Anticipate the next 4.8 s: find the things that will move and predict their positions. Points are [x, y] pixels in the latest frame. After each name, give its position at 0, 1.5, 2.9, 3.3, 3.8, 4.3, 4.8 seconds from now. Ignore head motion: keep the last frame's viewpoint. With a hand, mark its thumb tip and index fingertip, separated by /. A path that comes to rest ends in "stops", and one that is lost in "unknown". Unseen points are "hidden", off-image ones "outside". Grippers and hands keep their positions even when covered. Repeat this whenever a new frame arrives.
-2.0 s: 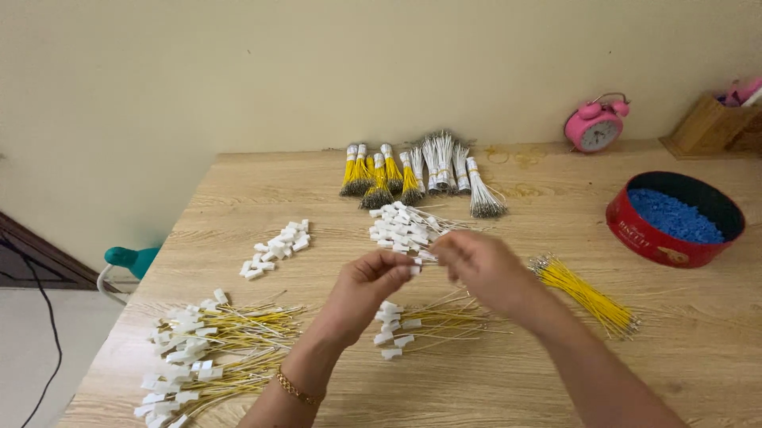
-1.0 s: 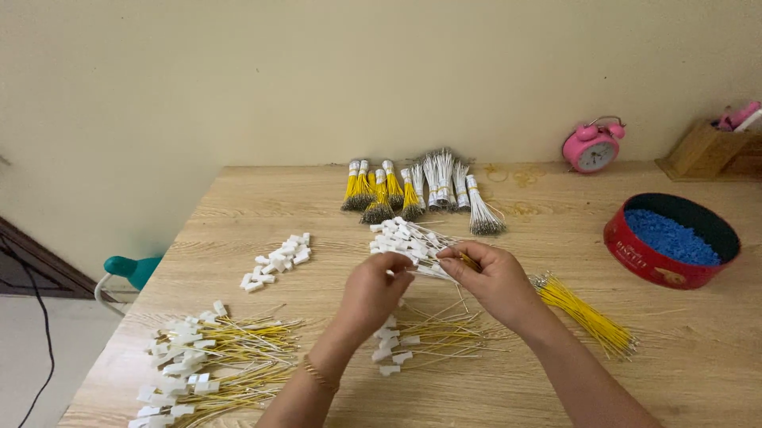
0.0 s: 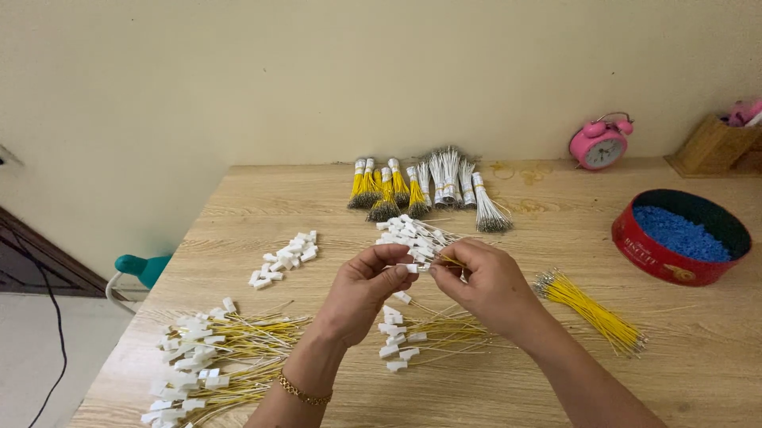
white connector with wire: [412, 269] [405, 295] hidden hidden hidden hidden hidden
white connector with wire: hidden hidden [406, 249] [421, 259] [425, 265] [422, 266] [418, 265]
left hand: [401, 268]/[406, 253] [411, 287]/[414, 278] [404, 252]/[409, 248] [416, 258]/[421, 257] [420, 262]/[426, 262] [407, 259]/[419, 254] [403, 257]/[411, 259]
right hand: [435, 273]/[439, 270] [451, 251]/[450, 264] [438, 259]/[437, 264] [437, 269]/[440, 269] stops

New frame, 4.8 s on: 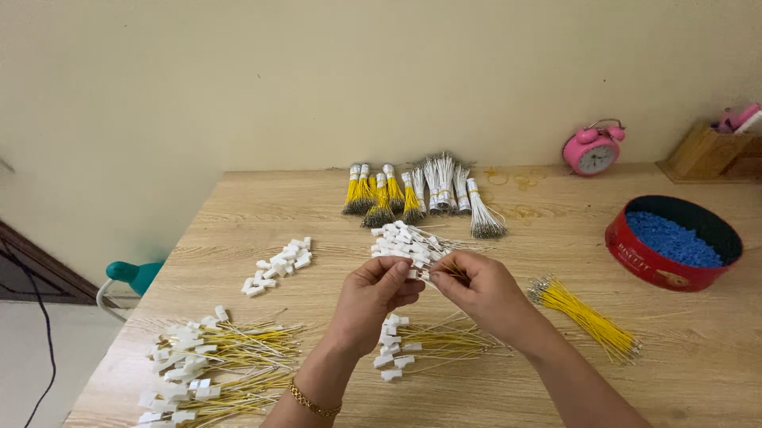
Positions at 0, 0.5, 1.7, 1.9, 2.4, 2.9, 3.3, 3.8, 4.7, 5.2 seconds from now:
white connector with wire: hidden hidden hidden hidden [396, 262] [408, 272] [408, 275] [411, 276] [418, 276] [402, 319]
small bunch of yellow wires: [450, 273] [439, 272] [480, 253] [464, 260] [446, 263] [440, 270] [440, 272] [443, 273] [436, 274] hidden
left hand: [400, 265]/[408, 267] [405, 269]/[413, 273] [403, 266]/[399, 264] [402, 270]/[397, 263] [401, 267]/[400, 257] [404, 279]/[409, 266] [403, 280]/[410, 270] [402, 276]/[409, 270] [409, 277]/[416, 273] [407, 306]/[408, 306]
right hand: [436, 278]/[437, 278] [429, 279]/[434, 274] [460, 259]/[462, 258] [447, 265]/[449, 268] [435, 269]/[438, 264] [426, 279]/[429, 273] [428, 279]/[433, 274] [431, 280]/[437, 278] [427, 278]/[436, 278] [468, 238]/[467, 243]

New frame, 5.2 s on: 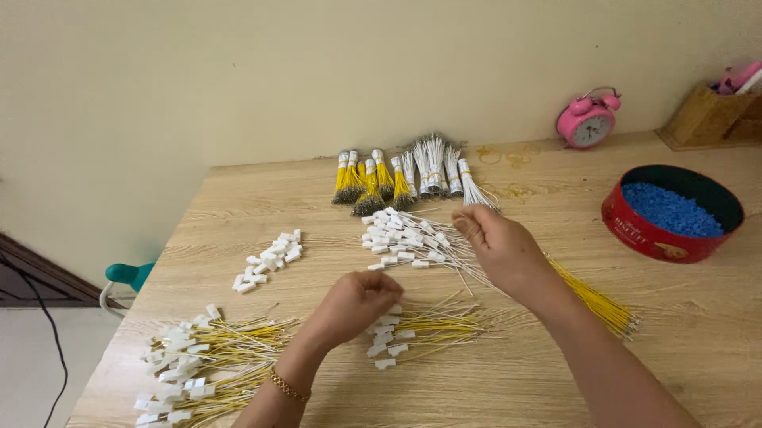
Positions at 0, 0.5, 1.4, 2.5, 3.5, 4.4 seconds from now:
white connector with wire: hidden hidden [396, 261] [412, 278] [410, 304] [410, 304]
left hand: [398, 294]/[400, 295] [390, 257]/[385, 251] [384, 262]/[387, 255] [408, 280]/[410, 279] [413, 303]/[415, 298] [435, 293]/[439, 277]
right hand: [456, 223]/[456, 228] [450, 246]/[455, 247] [416, 265]/[421, 260] [443, 267]/[447, 261] [632, 296]/[636, 294] [598, 251]/[602, 253]

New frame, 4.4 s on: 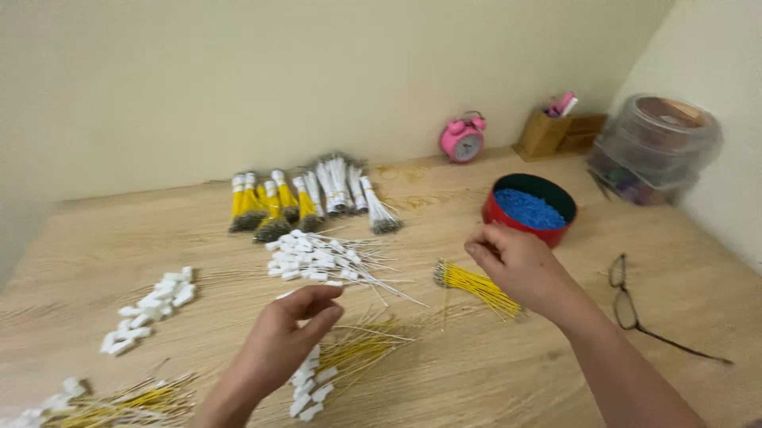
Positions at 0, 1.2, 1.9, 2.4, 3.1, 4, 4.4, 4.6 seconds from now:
white connector with wire: hidden hidden hidden [291, 289] [290, 298] [309, 327] [319, 331] [320, 325]
single yellow wire: hidden hidden hidden [330, 278] [314, 289] [342, 321] [356, 332] [359, 322]
left hand: [338, 312]/[341, 294] [314, 275]/[327, 281] [316, 294]/[310, 287] [296, 298]/[296, 284] [285, 295]/[291, 285] [312, 310]/[315, 302] [320, 339]/[324, 326] [320, 335]/[325, 316]
right hand: [471, 248]/[475, 249] [328, 279]/[327, 269] [347, 249]/[351, 244] [323, 287]/[326, 278] [309, 294]/[313, 288] [325, 298]/[335, 293] [442, 250]/[450, 244] [444, 266]/[465, 263]

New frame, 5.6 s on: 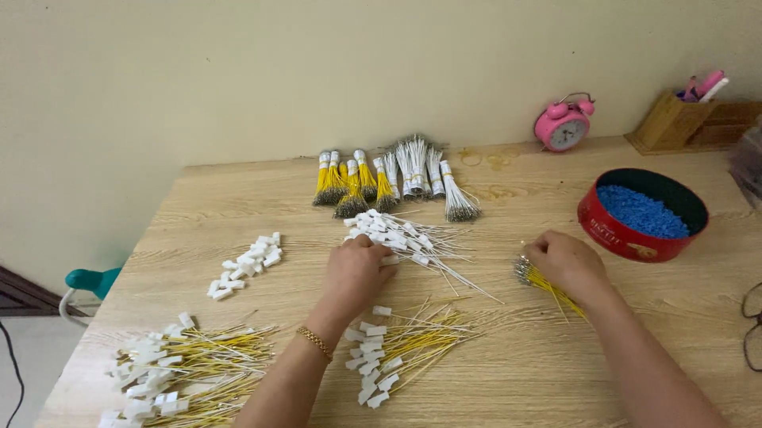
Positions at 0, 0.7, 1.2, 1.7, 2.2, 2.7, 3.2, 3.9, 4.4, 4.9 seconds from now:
white connector with wire: hidden [380, 238] [384, 254] [388, 255] [389, 254] [387, 303] hidden hidden hidden hidden
single yellow wire: hidden [474, 224] [413, 251] [410, 255] [409, 254] hidden hidden hidden hidden hidden
left hand: [394, 269]/[386, 254] [382, 243]/[389, 234] [368, 242]/[389, 247] [372, 242]/[392, 247] [373, 239]/[394, 246] [383, 287]/[393, 292] [424, 261]/[419, 258] [424, 264]/[420, 254] [387, 249]/[390, 238] [383, 251]/[390, 243]
right hand: [526, 254]/[540, 254] [473, 237]/[473, 231] [408, 257]/[412, 248] [407, 262]/[411, 253] [407, 259]/[413, 253] [507, 230]/[516, 228] [526, 250]/[537, 249] [478, 218]/[482, 212] [414, 247]/[418, 243] [411, 257]/[416, 250]

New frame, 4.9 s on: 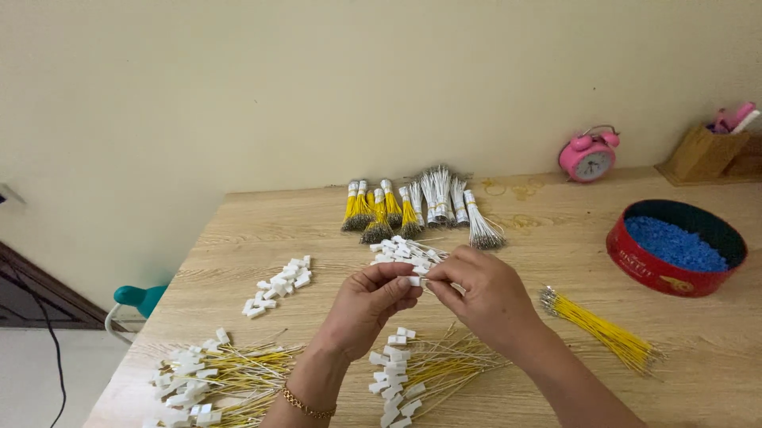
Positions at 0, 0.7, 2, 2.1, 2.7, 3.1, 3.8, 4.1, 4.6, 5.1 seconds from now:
white connector with wire: [413, 281] [419, 280] [409, 332] [409, 332] hidden hidden hidden hidden hidden hidden
white connector with wire: hidden hidden hidden hidden [426, 256] [414, 244] [428, 254] [429, 251] [422, 257] [423, 259]
small bunch of yellow wires: hidden hidden hidden hidden [465, 253] [443, 246] [459, 253] stops
left hand: [404, 280]/[411, 272] [408, 280]/[414, 277] [391, 279]/[387, 273] [385, 268]/[380, 263] [425, 257]/[428, 252] [416, 250]/[414, 234] [422, 254]/[426, 260] [422, 256]/[426, 261] [419, 258]/[427, 251] [418, 260]/[427, 250]
right hand: [431, 285]/[436, 279] [430, 283]/[439, 277] [588, 295]/[592, 297] [594, 274]/[600, 273] [464, 259]/[463, 255] [437, 255]/[441, 254] [441, 261]/[443, 255] [441, 257]/[442, 261] [450, 257]/[456, 254] [447, 260]/[456, 263]

